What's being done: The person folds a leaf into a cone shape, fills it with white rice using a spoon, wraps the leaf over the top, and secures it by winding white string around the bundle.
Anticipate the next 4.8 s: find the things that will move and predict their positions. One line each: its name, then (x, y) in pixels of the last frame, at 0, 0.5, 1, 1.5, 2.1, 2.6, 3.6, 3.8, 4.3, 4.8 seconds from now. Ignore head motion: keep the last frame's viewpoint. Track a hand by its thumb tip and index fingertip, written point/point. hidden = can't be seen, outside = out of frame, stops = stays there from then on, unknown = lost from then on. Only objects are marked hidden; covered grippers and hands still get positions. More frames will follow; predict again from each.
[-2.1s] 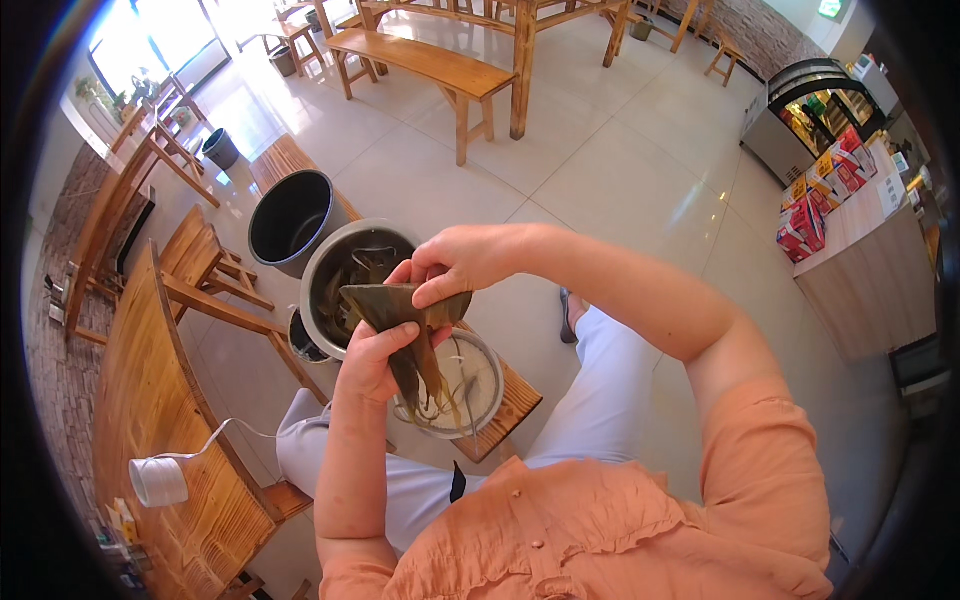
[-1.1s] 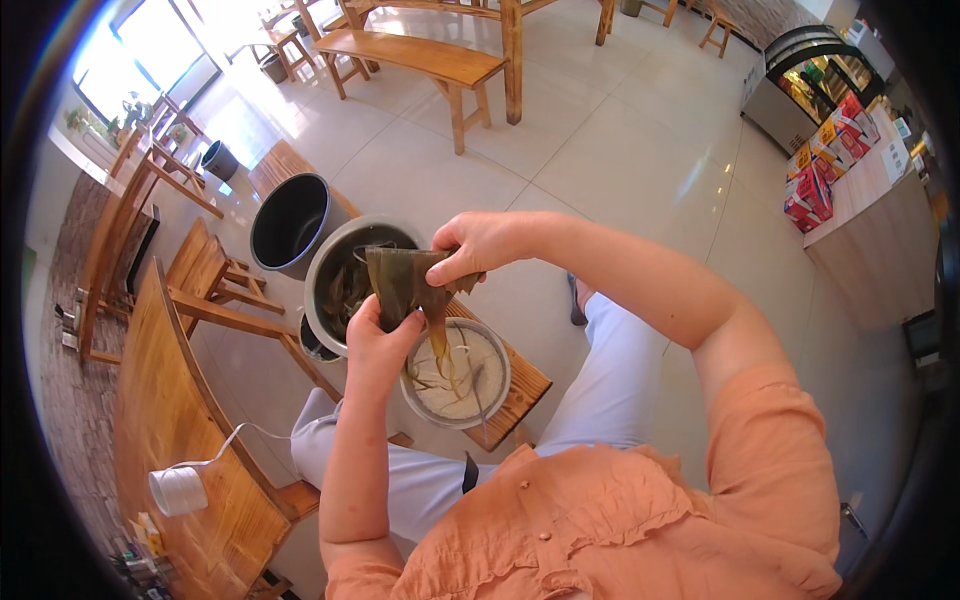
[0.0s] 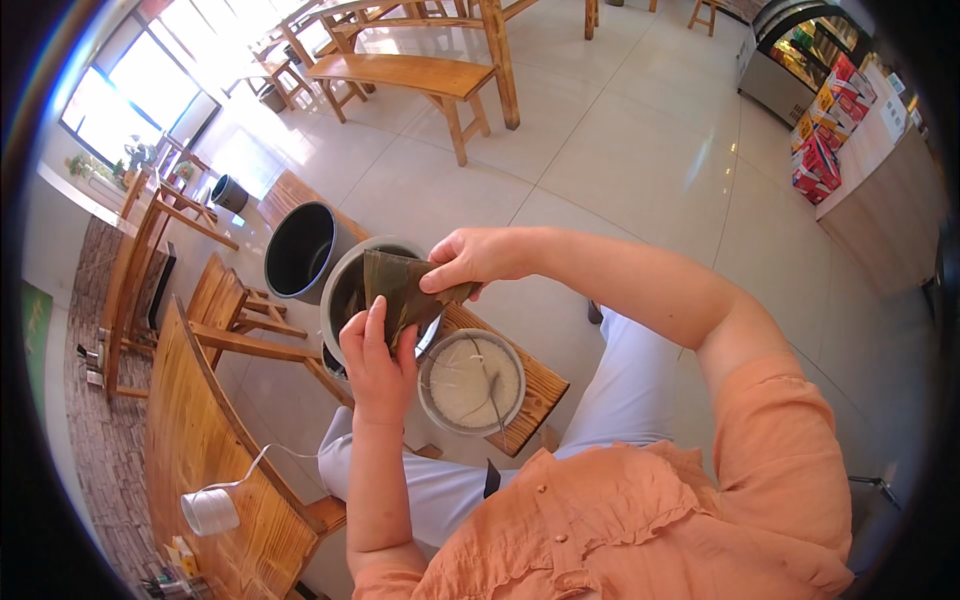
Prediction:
green leaf-wrapped rice dumpling: (405, 288) (396, 299) (409, 291) (407, 316) (392, 345) (388, 336) (394, 349) (392, 346) (385, 342) (376, 347)
left hand: (408, 326)/(381, 300) (384, 332)/(383, 323) (412, 340)/(404, 321) (395, 335)/(402, 321) (394, 345)/(403, 326) (361, 358)/(377, 328) (397, 363)/(400, 342) (400, 357)/(403, 338) (410, 346)/(400, 335) (410, 344)/(401, 337)
right hand: (420, 286)/(433, 291) (415, 295)/(419, 304) (418, 291)/(425, 297) (421, 319)/(434, 313) (396, 353)/(410, 327) (356, 299)/(377, 317) (446, 349)/(438, 341) (448, 340)/(451, 339) (413, 298)/(388, 269) (403, 332)/(392, 314)

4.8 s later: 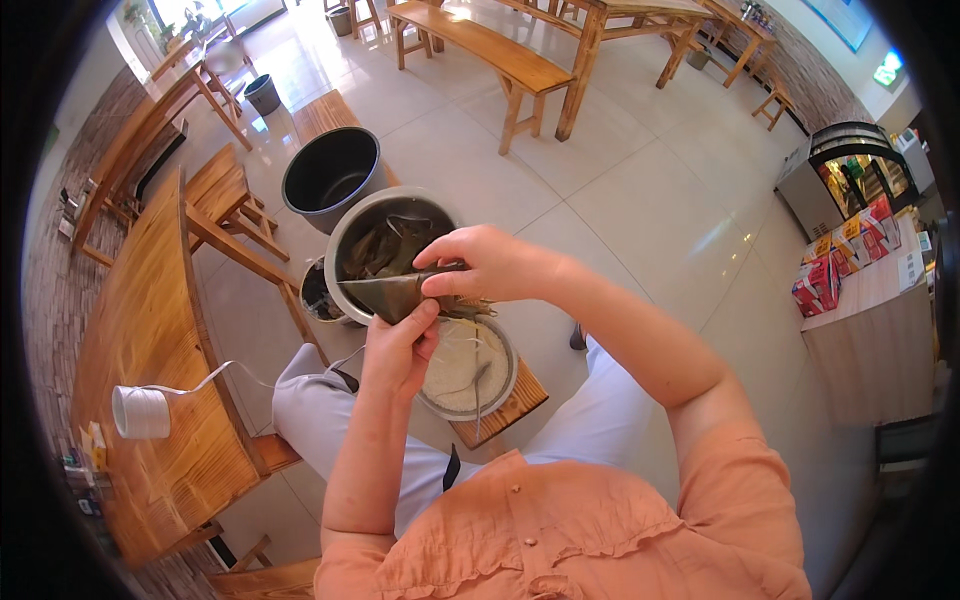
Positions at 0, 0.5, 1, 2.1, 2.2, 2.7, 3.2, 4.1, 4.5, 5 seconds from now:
green leaf-wrapped rice dumpling: (396, 295) (409, 290) (410, 286) (407, 283) (404, 281) (385, 282) (424, 322) (426, 325) (443, 353) (453, 330)
left hand: (433, 304)/(425, 294) (430, 304)/(429, 288) (417, 306)/(431, 288) (416, 296)/(430, 278) (415, 299)/(427, 280) (408, 288)/(406, 277) (445, 349)/(444, 322) (448, 356)/(447, 330) (453, 396)/(467, 349) (442, 371)/(469, 294)
right hand: (434, 289)/(426, 267) (457, 296)/(453, 264) (452, 299)/(453, 268) (446, 285)/(453, 259) (444, 286)/(447, 258) (450, 316)/(445, 304) (451, 286)/(441, 292) (463, 329)/(459, 323) (455, 346)/(429, 323) (474, 338)/(448, 303)

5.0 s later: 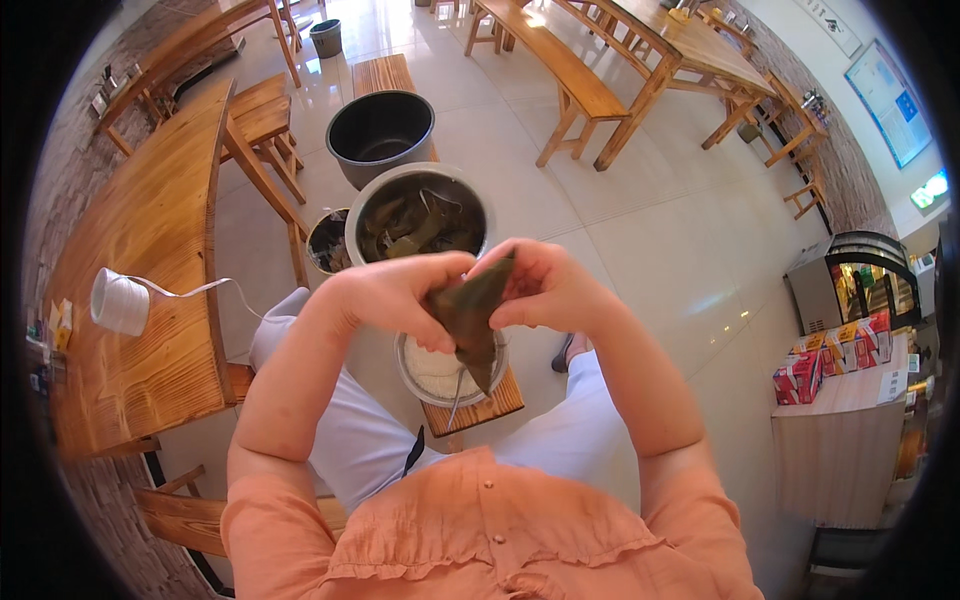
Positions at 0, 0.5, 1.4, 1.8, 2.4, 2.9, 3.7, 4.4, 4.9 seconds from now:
green leaf-wrapped rice dumpling: (471, 310) (464, 279) (380, 246) (360, 248) (402, 271) (417, 262) (402, 250) (386, 229) (411, 240)
white string: (476, 343) (476, 343) (458, 316) (462, 302) (482, 304) (508, 286) (504, 257) (436, 235) (471, 234)
left hand: (448, 347)/(493, 281) (478, 304)/(462, 232) (379, 241)/(386, 224) (351, 240)/(367, 228) (402, 265)/(417, 259) (417, 257)/(431, 256) (401, 240)/(410, 239) (377, 215)/(394, 213) (403, 227)/(426, 228)
right hand: (491, 323)/(474, 283) (476, 286)/(477, 268) (461, 330)/(464, 324) (479, 307)/(476, 309) (521, 270)/(498, 278) (566, 250)/(560, 251) (563, 243)/(553, 248) (541, 263)/(543, 246) (481, 229)/(480, 221)

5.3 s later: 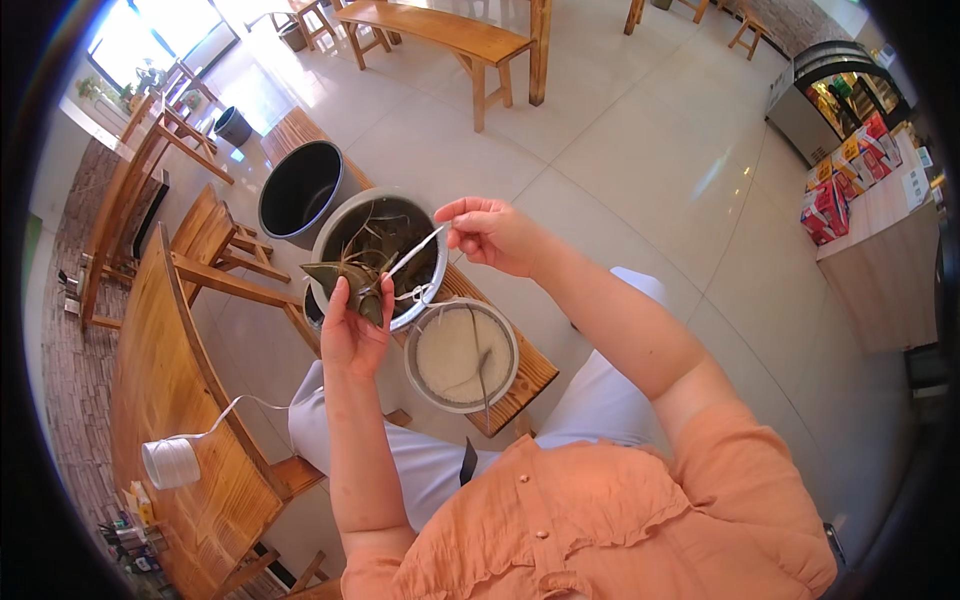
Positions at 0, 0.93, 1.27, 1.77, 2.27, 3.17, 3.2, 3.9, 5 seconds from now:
green leaf-wrapped rice dumpling: (351, 286) (341, 280) (349, 281) (368, 276) (380, 273) (374, 278) (373, 278) (355, 279) (356, 281)
white string: (417, 250) (408, 285) (416, 277) (440, 261) (432, 266) (421, 301) (420, 300) (414, 292) (421, 317)
left hand: (340, 280)/(357, 268) (325, 273)/(343, 259) (337, 275)/(360, 261) (355, 271)/(381, 255) (367, 269)/(389, 253) (361, 271)/(383, 257) (358, 271)/(381, 257) (342, 275)/(359, 251) (340, 280)/(357, 257)
right hand: (454, 220)/(438, 221) (447, 298)/(443, 296) (452, 262)/(446, 260) (445, 253)/(455, 247) (441, 276)/(443, 273) (431, 309)/(432, 306) (430, 309)/(431, 306) (431, 291)/(428, 292) (487, 242)/(477, 250)

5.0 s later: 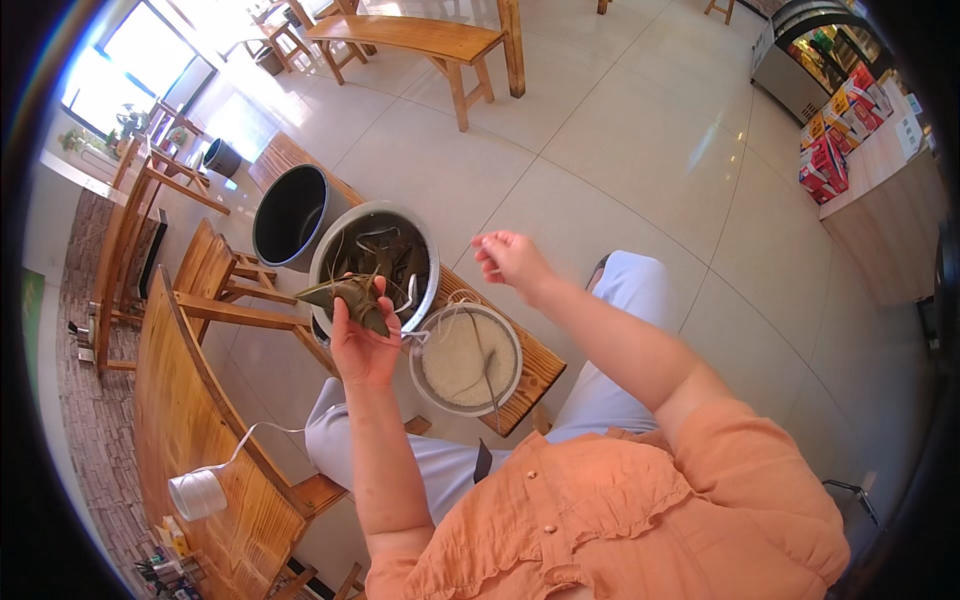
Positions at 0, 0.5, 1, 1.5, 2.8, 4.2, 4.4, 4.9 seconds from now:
green leaf-wrapped rice dumpling: (353, 300) (383, 310) (403, 315) (413, 319) (413, 330) (397, 317) (405, 318) (417, 322)
white string: (420, 327) (438, 259) (452, 254) (429, 315) (419, 308) (404, 303) (410, 307) (420, 309)
left hand: (337, 301)/(351, 276) (369, 308)/(385, 286) (393, 313)/(409, 300) (414, 313)/(422, 308) (424, 338)/(427, 314) (389, 314)/(400, 300) (400, 316)/(408, 303) (408, 316)/(416, 307)
right hand: (479, 244)/(470, 253) (440, 247)/(430, 251) (460, 216)/(449, 215) (425, 291)/(428, 290) (424, 301)/(427, 296) (438, 308)/(440, 300) (438, 317)/(442, 309) (449, 319)/(446, 312)

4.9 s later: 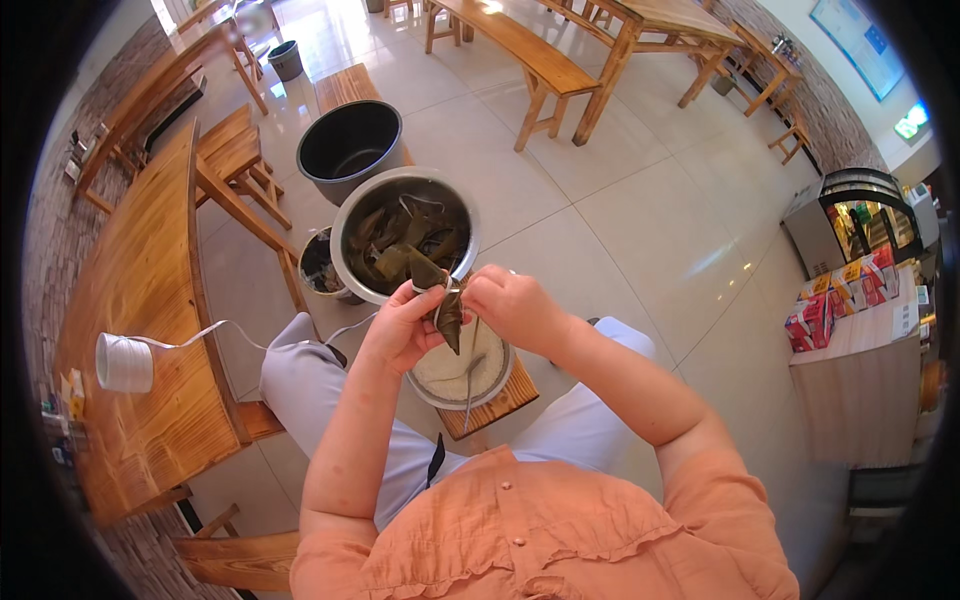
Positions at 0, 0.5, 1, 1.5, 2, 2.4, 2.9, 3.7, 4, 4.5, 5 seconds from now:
green leaf-wrapped rice dumpling: (441, 295) (449, 303) (460, 334) (466, 301) (469, 317) (465, 335) (452, 385) (467, 339) (478, 326) (467, 332) (442, 309)
white string: (453, 285) (459, 291) (471, 306) (468, 287) (468, 304) (471, 332) (455, 377) (475, 319) (475, 320) (467, 325) (453, 306)
left hand: (437, 286)/(444, 282) (446, 300)/(450, 284) (458, 335)/(458, 301) (414, 285)/(462, 296) (442, 316)/(437, 271) (413, 307)/(450, 300) (430, 361)/(458, 328) (461, 302)/(470, 302) (453, 297)/(467, 309) (459, 324)/(468, 309) (464, 325)/(431, 286)
right hand: (474, 306)/(477, 299) (479, 303)/(478, 293) (473, 309)/(476, 321) (480, 276)/(478, 280) (485, 307)/(489, 310) (482, 323)/(485, 328) (482, 374)/(483, 369) (489, 326)/(504, 324) (492, 313)/(504, 310) (488, 328)/(493, 326) (471, 313)/(474, 314)

